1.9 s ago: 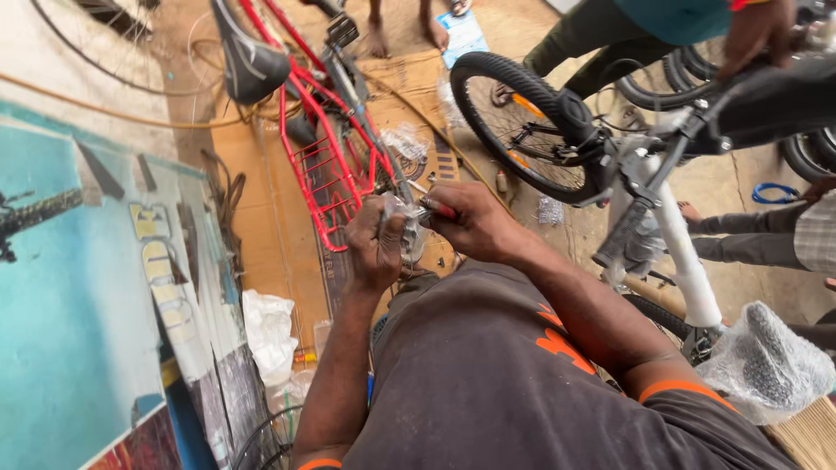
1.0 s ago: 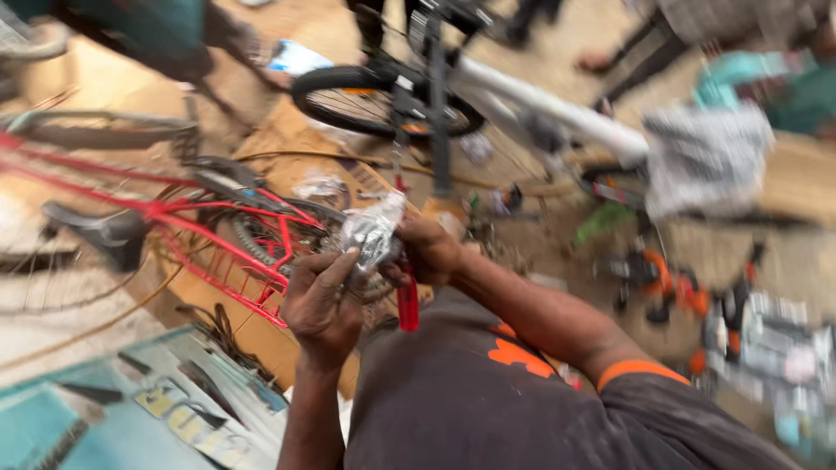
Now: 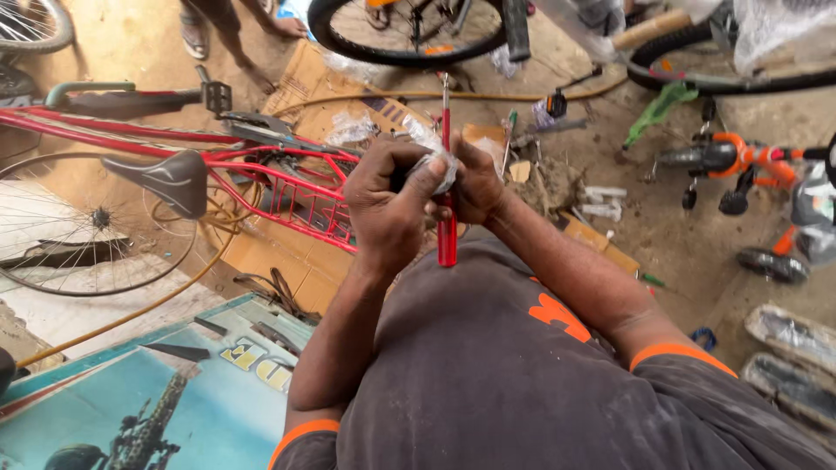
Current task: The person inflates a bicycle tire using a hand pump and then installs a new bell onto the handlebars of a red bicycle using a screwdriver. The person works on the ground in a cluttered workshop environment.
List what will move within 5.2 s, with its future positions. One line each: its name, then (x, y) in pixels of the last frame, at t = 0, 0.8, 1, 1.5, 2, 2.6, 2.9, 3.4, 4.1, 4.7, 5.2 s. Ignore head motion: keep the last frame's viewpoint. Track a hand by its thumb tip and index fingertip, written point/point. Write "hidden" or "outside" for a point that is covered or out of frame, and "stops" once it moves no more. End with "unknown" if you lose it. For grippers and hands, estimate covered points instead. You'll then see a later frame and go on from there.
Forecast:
black bicycle bell: (428, 174) (363, 171) (350, 173) (349, 187) (348, 229) (392, 243) (383, 258) (352, 265) (374, 250) (397, 211) (444, 216)
red-handled screwdriver: (447, 189) (400, 170) (409, 203) (390, 193) (398, 219) (357, 169) (369, 169) (358, 218) (413, 194) (436, 174) (491, 126)
small clear plastic wrapper: (427, 146) (311, 260) stops
left hand: (436, 166)/(430, 168) (330, 181)/(347, 196) (321, 196)/(339, 198) (375, 207)/(355, 205) (349, 226)/(341, 199) (403, 229)/(372, 198) (372, 239)/(393, 228) (356, 238)/(361, 225) (381, 230)/(385, 220) (405, 196)/(412, 190) (449, 196)/(449, 179)
right hand: (463, 133)/(414, 169) (363, 202)/(350, 148) (370, 176)/(375, 185) (364, 198)/(353, 188) (366, 242)/(360, 227) (353, 155)/(341, 156) (364, 163)/(351, 165) (402, 87)/(392, 85) (465, 166)/(458, 152) (492, 158)/(479, 139) (503, 86)/(479, 70)

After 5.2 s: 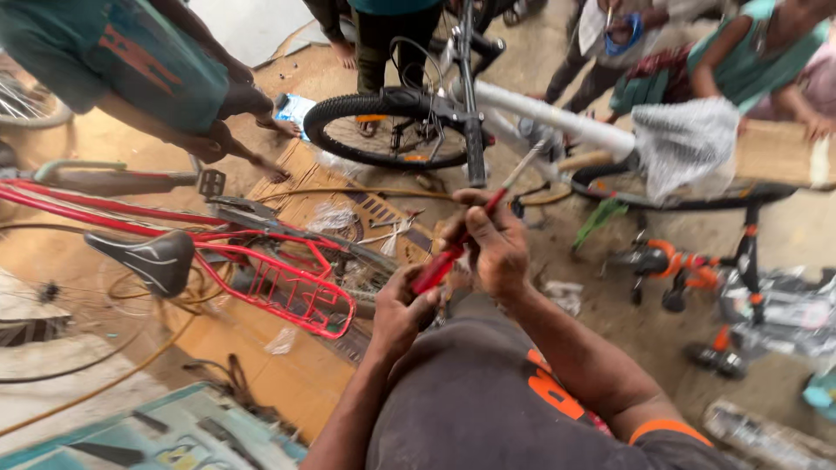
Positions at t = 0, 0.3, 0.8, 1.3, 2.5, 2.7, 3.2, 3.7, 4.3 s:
black bicycle bell: (426, 305) (345, 287) (316, 255) (316, 254) (333, 264) (324, 266) (318, 262) (351, 273) (304, 268)
red-handled screwdriver: (470, 232) (466, 289) (440, 265) (449, 287) (465, 281) (454, 281) (441, 290) (451, 297) (477, 296)
left hand: (431, 288)/(431, 272) (321, 277)/(345, 264) (288, 241)/(305, 231) (346, 253)/(323, 228) (353, 268)/(328, 239) (350, 271)/(322, 240) (343, 267)/(317, 233) (366, 274)/(350, 240) (271, 258)/(301, 242)
right hand: (482, 207)/(463, 192) (459, 256)/(449, 248) (470, 306)/(461, 263) (496, 328)/(479, 283) (505, 276)/(486, 271) (494, 294)/(488, 264) (491, 309)/(478, 294) (466, 305)/(464, 306) (455, 275)/(449, 277)

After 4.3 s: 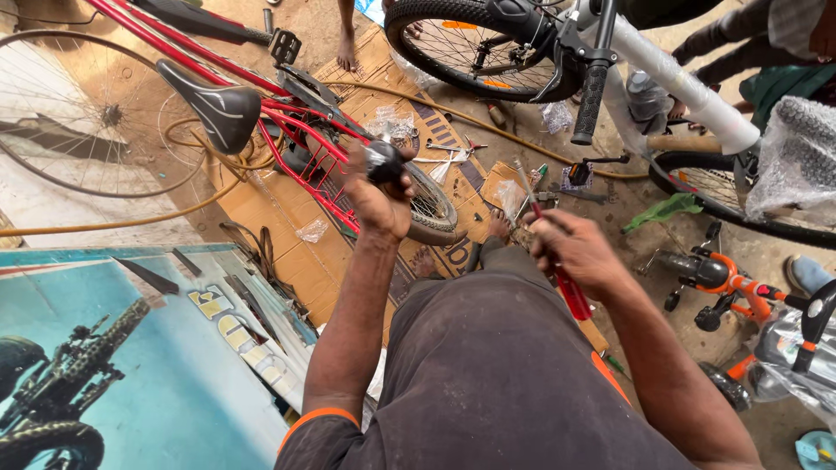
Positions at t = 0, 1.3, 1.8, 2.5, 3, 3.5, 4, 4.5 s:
black bicycle bell: (383, 162) (447, 197) (475, 208) (509, 216) (535, 220) (571, 217) (593, 209) (610, 192)
red-handled screwdriver: (551, 248) (539, 254) (575, 248) (562, 254) (565, 249) (581, 241) (607, 237) (621, 213)
left hand: (354, 139)/(386, 133) (474, 191)/(452, 167) (491, 206)/(482, 182) (535, 229)/(532, 198) (575, 224)/(566, 197) (612, 248)/(605, 193) (645, 252)/(637, 185) (665, 221)/(653, 169)
right hand: (537, 219)/(526, 219) (532, 241)/(525, 243) (535, 236)/(548, 221) (532, 227)/(530, 220) (552, 212)/(543, 208) (576, 202)/(570, 198) (598, 205)/(589, 202) (614, 186)/(603, 185)

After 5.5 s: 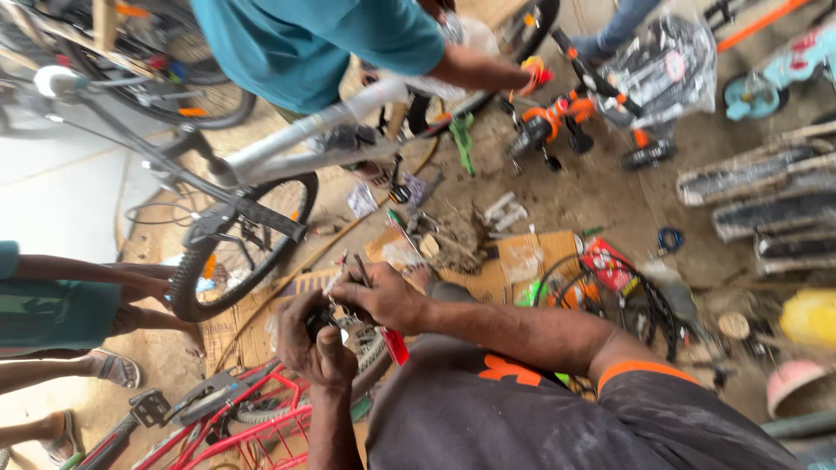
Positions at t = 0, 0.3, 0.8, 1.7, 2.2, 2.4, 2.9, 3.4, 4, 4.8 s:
black bicycle bell: (323, 322) (299, 343) (261, 398) (292, 424) outside outside outside outside outside outside
red-handled screwdriver: (380, 313) (376, 341) (324, 352) (293, 369) (238, 398) (251, 420) outside outside outside outside
left hand: (329, 331)/(317, 294) (278, 365)/(289, 325) (228, 441)/(240, 384) outside/(266, 431) outside outside outside outside outside outside
right hand: (337, 291)/(336, 298) (322, 316)/(319, 314) (284, 359)/(284, 362) (288, 403)/(276, 409) (209, 422)/(214, 425) (232, 469)/(235, 463) outside outside outside outside

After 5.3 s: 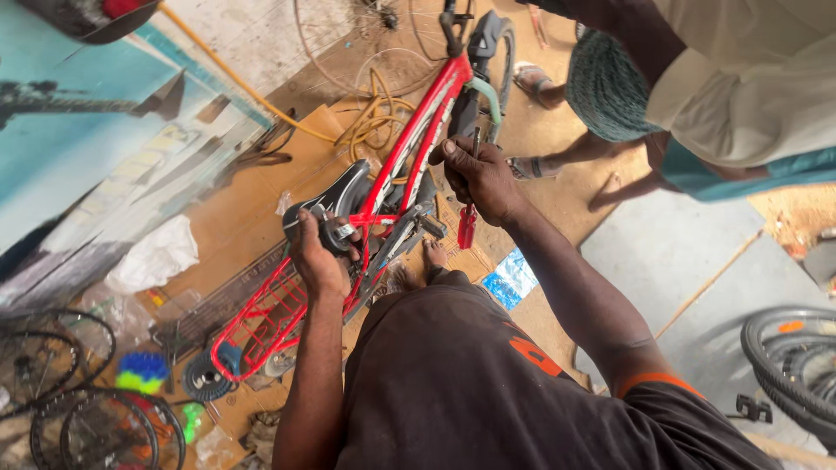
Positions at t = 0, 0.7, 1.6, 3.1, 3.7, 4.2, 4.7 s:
black bicycle bell: (336, 234) (321, 202) (455, 23) (494, 8) (493, 5) outside (501, 17)
red-handled screwdriver: (470, 196) (498, 205) (533, 102) (523, 48) (543, 69) (629, 29) outside
left hand: (300, 214)/(328, 217) (282, 192)/(318, 189) (469, 46)/(455, 1) (485, 1)/(471, 2) outside outside (481, 4)/outside
right hand: (450, 145)/(437, 165) (495, 142)/(482, 153) (491, 69)/(487, 85) outside (520, 28)/(522, 35) outside outside

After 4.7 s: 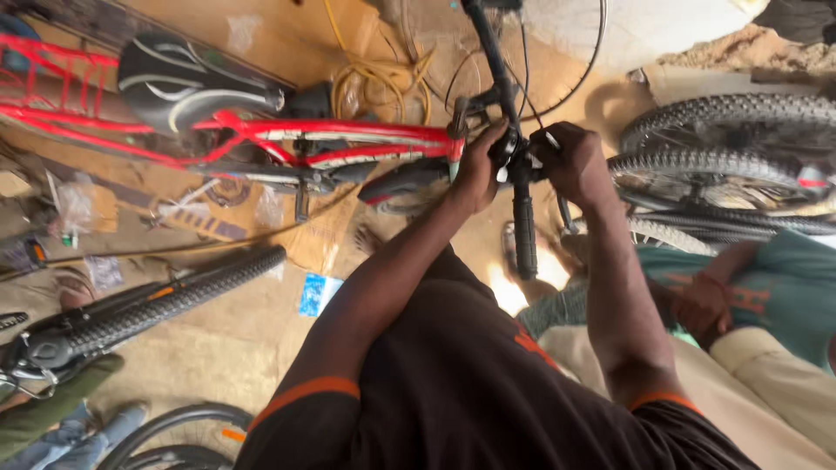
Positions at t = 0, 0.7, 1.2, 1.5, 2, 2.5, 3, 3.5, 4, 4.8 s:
red-handled screwdriver: (554, 144) (570, 119) (567, 112) (564, 114) (564, 115) (565, 118) (553, 111) (550, 100) (548, 107) (548, 122)
left hand: (503, 118)/(512, 122) (490, 130)/(507, 136) (494, 111)/(512, 128) (492, 109)/(509, 127) (523, 130)/(504, 125) (539, 152)/(500, 117) (550, 146)/(492, 120) (555, 148)/(510, 132) (556, 149)/(514, 138) (532, 147)/(504, 146)
right hand: (535, 140)/(538, 132) (531, 126)/(530, 119) (544, 127)/(537, 118) (541, 125)/(536, 107) (540, 123)/(541, 113) (540, 129)/(538, 123) (536, 129)/(533, 120) (531, 137)/(523, 122) (528, 131)/(522, 126) (527, 132)/(529, 127)

